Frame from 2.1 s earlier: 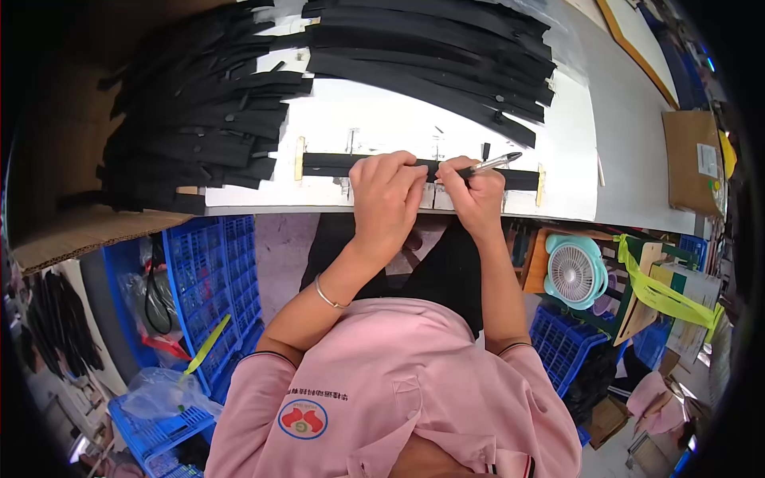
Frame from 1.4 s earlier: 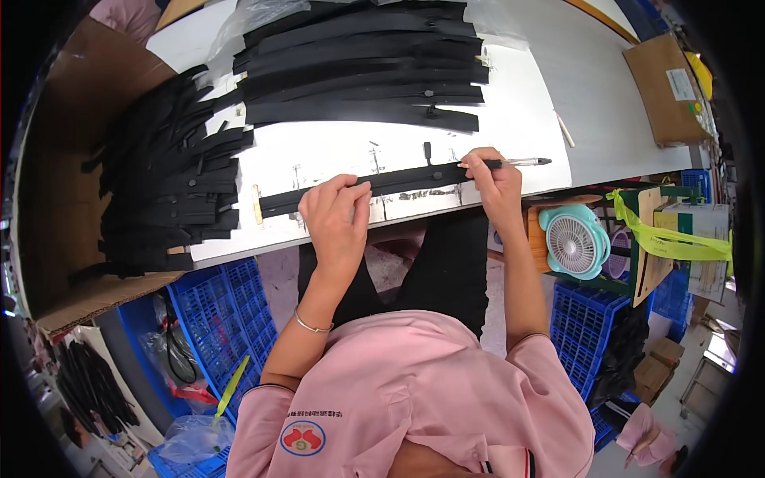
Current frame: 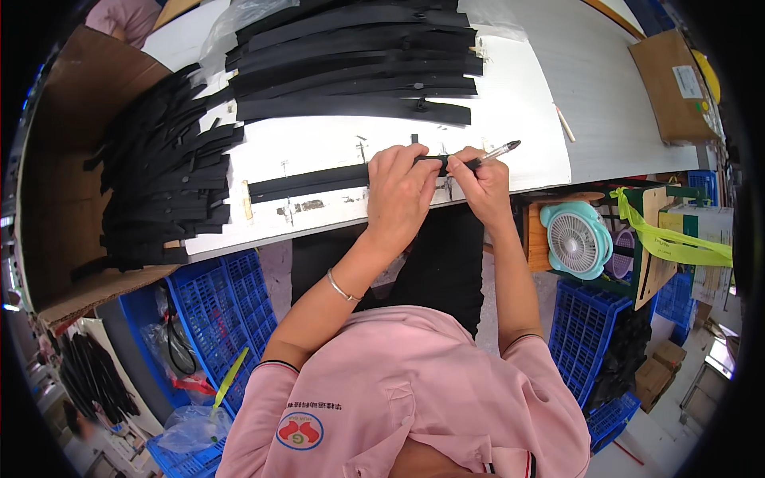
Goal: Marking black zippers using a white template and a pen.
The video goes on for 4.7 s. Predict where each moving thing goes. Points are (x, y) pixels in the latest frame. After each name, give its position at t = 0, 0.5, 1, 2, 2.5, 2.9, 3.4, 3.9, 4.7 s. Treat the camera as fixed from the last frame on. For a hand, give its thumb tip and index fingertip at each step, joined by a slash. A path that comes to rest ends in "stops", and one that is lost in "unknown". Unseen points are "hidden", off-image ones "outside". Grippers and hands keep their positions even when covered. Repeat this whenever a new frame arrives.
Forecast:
clear pen with black grip: (484, 158) (521, 169) (520, 167) (486, 213) (496, 209) (446, 194) (342, 159) (334, 164) (424, 152)
black zipper: (362, 176) (367, 122) stops
left hand: (432, 176)/(434, 164) (424, 147)/(420, 118) (224, 192)/(225, 163) (387, 214)/(367, 168) (319, 228)/(285, 190) (322, 227)/(287, 192) (328, 228)/(291, 191) stops
right hand: (452, 161)/(451, 168) (485, 157)/(476, 164) (482, 152)/(473, 157) (472, 184)/(478, 163) (489, 180)/(490, 163) (397, 172)/(389, 162) (302, 169)/(310, 170) (302, 179)/(309, 184) (388, 148)/(388, 156)

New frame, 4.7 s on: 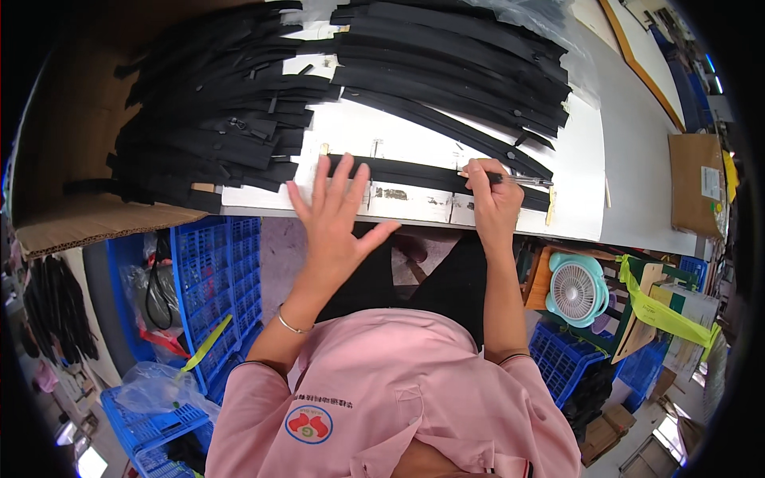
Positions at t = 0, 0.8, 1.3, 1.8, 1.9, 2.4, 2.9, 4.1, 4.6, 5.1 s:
clear pen with black grip: (504, 178) (499, 178) (571, 201) (561, 195) (561, 196) (552, 196) (549, 195) (549, 201) (563, 209) (560, 203)
black zipper: (440, 178) (440, 178) (440, 178) (440, 178) (440, 178) (440, 178) (440, 178) (440, 178) (458, 74) hidden
pile of black zippers: (452, 62) (452, 62) (452, 62) (452, 62) (452, 62) (452, 62) (452, 62) (452, 62) (449, 44) (451, 60)
left hand: (394, 220)/(373, 171) (442, 209)/(446, 182) (437, 206)/(439, 182) (505, 211)/(519, 187) (504, 209)/(516, 184) (501, 205)/(506, 191) (501, 205)/(508, 189) (492, 201)/(508, 183) (493, 92)/(524, 79) (304, 98)/(301, 66)
right hand: (475, 163)/(468, 169) (461, 174)/(456, 181) (543, 182)/(531, 184) (537, 180)/(527, 184) (537, 180)/(526, 185) (526, 180)/(518, 183) (523, 179)/(517, 182) (522, 191)/(517, 200) (539, 190)/(529, 198) (538, 186)/(528, 191)

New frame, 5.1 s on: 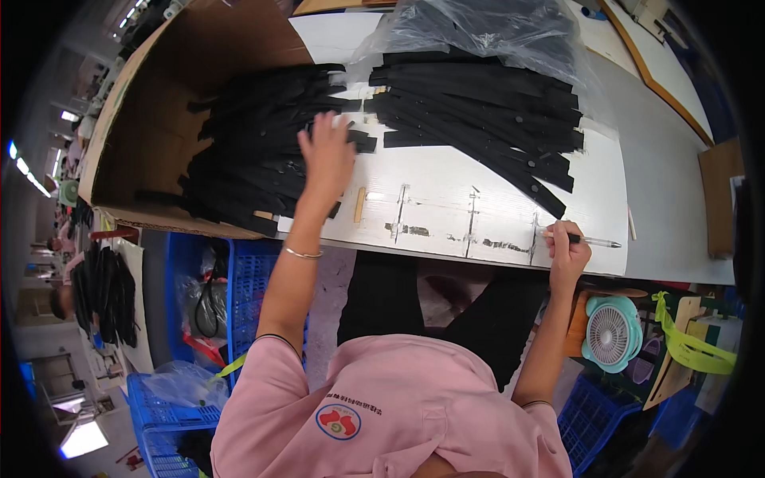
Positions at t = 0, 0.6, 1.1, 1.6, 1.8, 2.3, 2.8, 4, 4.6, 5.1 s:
clear pen with black grip: (580, 239) (583, 260) (530, 288) (524, 287) (522, 282) (524, 283) (549, 284) (457, 207) (453, 210) (482, 216)
black zipper: hidden (407, 182) (458, 215) (463, 210) (459, 220) (460, 222) (466, 215) (464, 221) stops
left hand: (353, 148)/(350, 121) (470, 226)/(464, 192) (491, 253)/(493, 214) (525, 234)/(526, 220) (527, 237)/(529, 220) (486, 233)/(485, 214) (439, 250)/(426, 206) (420, 262)/(403, 213) stops
right hand: (558, 225)/(550, 230) (560, 227)/(560, 211) (530, 259)/(544, 240) (529, 256)/(541, 240) (528, 252)/(541, 238) (532, 251)/(542, 237) (554, 255)/(561, 239) (420, 199)/(422, 202) (419, 203)/(419, 212) (449, 204)/(443, 213)

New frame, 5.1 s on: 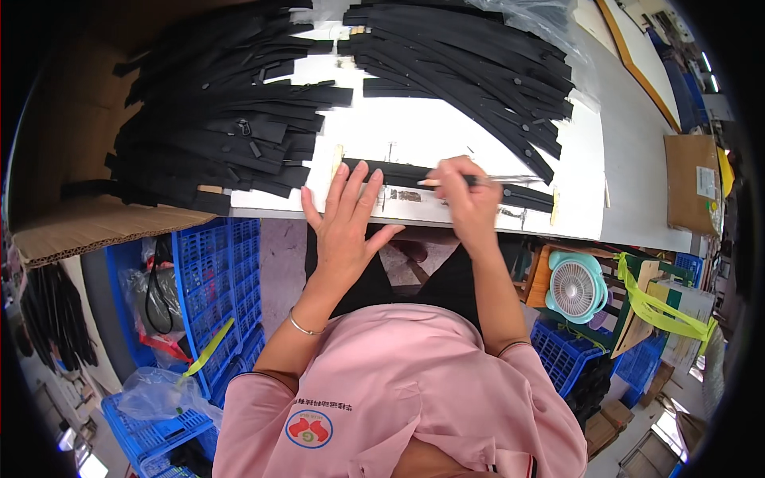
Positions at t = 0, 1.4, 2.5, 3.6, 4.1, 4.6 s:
clear pen with black grip: (480, 180) (505, 189) (557, 204) (569, 219) (562, 220) (556, 215)
pile of black zippers: (460, 62) (460, 62) (460, 62) (460, 62) (458, 26) (446, 7)
left hand: (395, 229)/(379, 176) (449, 191)/(452, 183) (507, 204)/(511, 195) (498, 177)/(523, 151) (506, 57)/(529, 33) (496, 23)/(523, 3)
right hand: (443, 165)/(433, 175) (473, 175)/(471, 188) (537, 182)/(528, 187) (550, 197)/(537, 206) (543, 196)/(533, 203) (532, 192)/(523, 197)

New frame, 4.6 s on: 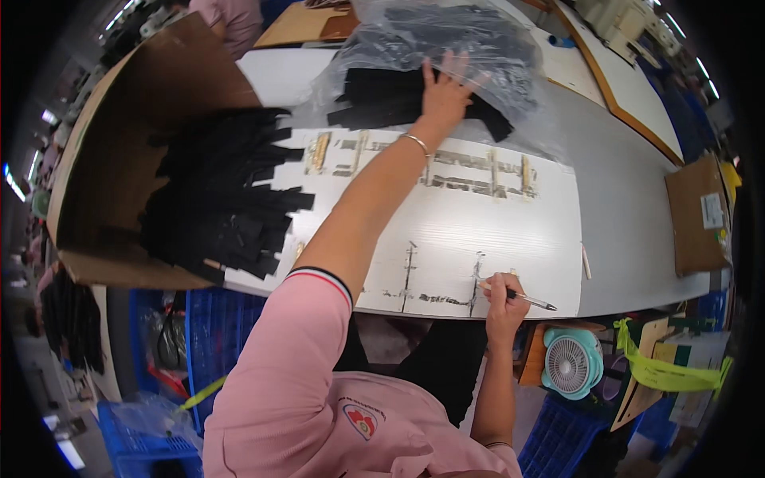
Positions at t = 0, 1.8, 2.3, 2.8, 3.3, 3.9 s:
clear pen with black grip: (520, 296) (530, 290) (529, 298) (460, 331) (485, 341) (505, 331)
black zipper: hidden (272, 185) (313, 210) (381, 269) (408, 272) (400, 274)
pile of black zippers: (418, 96) (433, 129) stops
left hand: (467, 103)/(487, 76) (298, 192)/(297, 185) (357, 215)/(357, 207) (441, 308)/(449, 271) (371, 304)/(349, 260) (367, 306)/(345, 263)
right hand: (492, 276)/(485, 282) (505, 267)/(497, 269) (504, 268)/(504, 259) (465, 299)/(476, 282) (502, 303)/(508, 290) (500, 291)/(512, 273)

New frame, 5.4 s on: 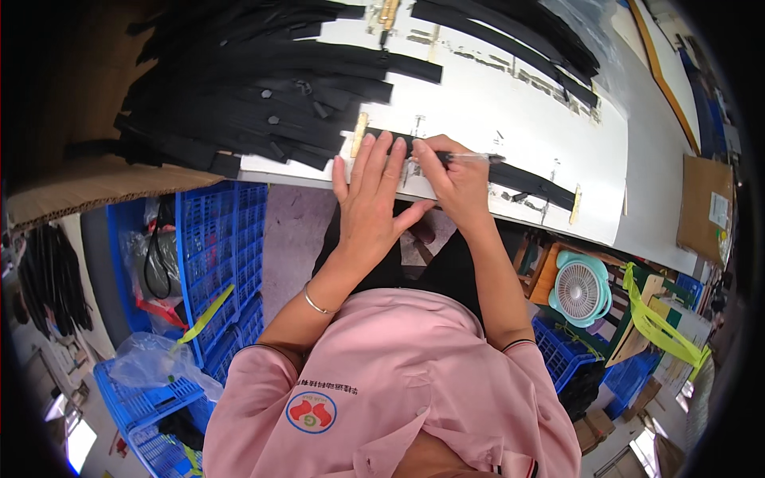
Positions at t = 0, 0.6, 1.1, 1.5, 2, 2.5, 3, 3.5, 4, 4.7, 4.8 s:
clear pen with black grip: (460, 157) (538, 174) (531, 171) (528, 174) (587, 196) (581, 195) (571, 192) (566, 188) (597, 204) (592, 208) (588, 219)
black zipper: (476, 166) (476, 166) (476, 166) (476, 166) (476, 166) (476, 166) (476, 166) (476, 166) (480, 124) (494, 127) (494, 127)
black zipper: (341, 55) (341, 55) (341, 55) (341, 55) (341, 55) (341, 55) (341, 55) (341, 55) (341, 55) (392, 98) (434, 145)
left hand: (425, 205)/(401, 145) (418, 203)/(390, 146) (472, 205)/(473, 163) (470, 179)/(472, 170) (464, 176)/(467, 168) (531, 193)/(535, 184) (530, 191)/(536, 185) (528, 185)/(534, 180) (511, 158)/(515, 132) (471, 127)/(476, 114) (496, 166)/(504, 152)
right hand: (417, 148)/(416, 152) (506, 152)/(497, 160) (503, 149)/(497, 159) (495, 160)/(490, 170) (561, 174)/(549, 182) (562, 173)/(550, 180) (552, 173)/(545, 180) (547, 175)/(539, 183) (586, 178)/(574, 177) (584, 179)/(581, 164) (587, 187)/(586, 169)

